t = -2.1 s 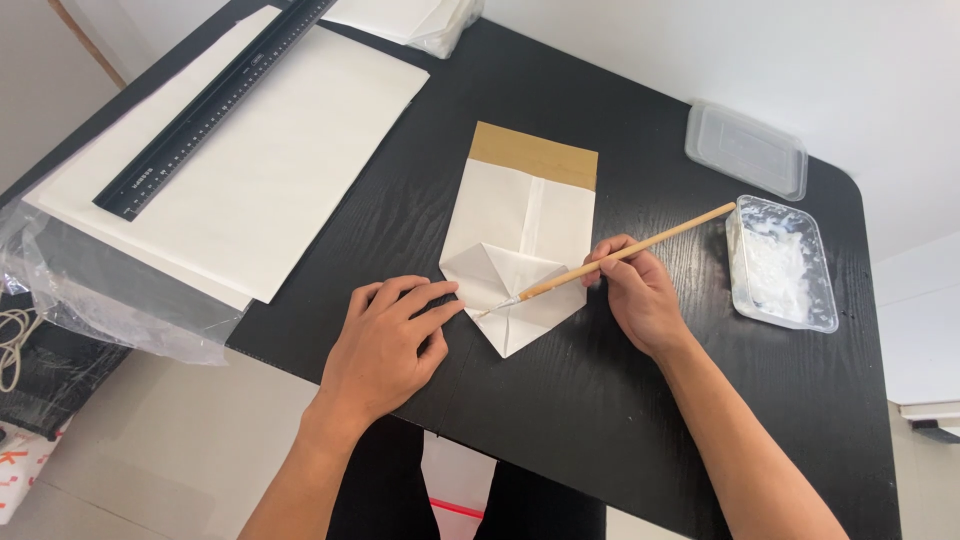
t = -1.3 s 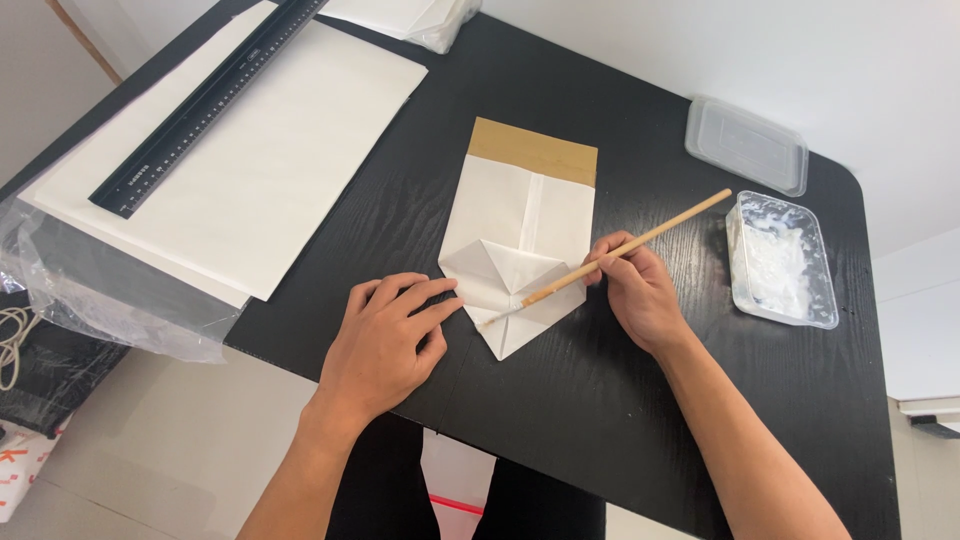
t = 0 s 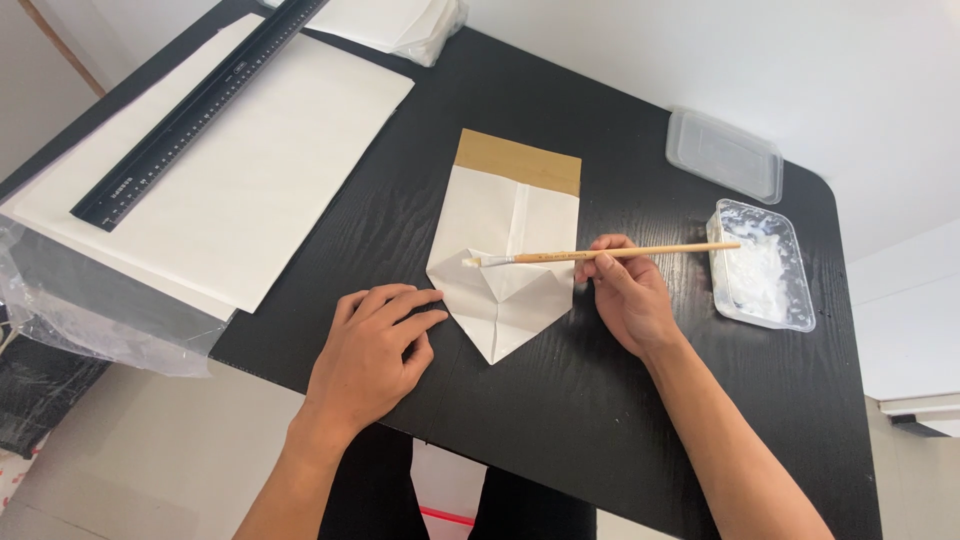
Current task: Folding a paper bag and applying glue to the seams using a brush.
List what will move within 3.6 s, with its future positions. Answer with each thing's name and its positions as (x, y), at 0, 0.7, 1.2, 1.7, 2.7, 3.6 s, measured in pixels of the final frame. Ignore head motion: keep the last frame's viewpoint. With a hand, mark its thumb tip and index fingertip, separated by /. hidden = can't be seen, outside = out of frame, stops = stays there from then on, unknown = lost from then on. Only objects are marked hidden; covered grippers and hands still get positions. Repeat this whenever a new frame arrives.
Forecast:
right hand: (601, 253)/(591, 247) (600, 253)/(586, 250) (589, 257)/(574, 258) (582, 262)/(569, 261) (581, 267)/(567, 265) (589, 263)/(579, 267)

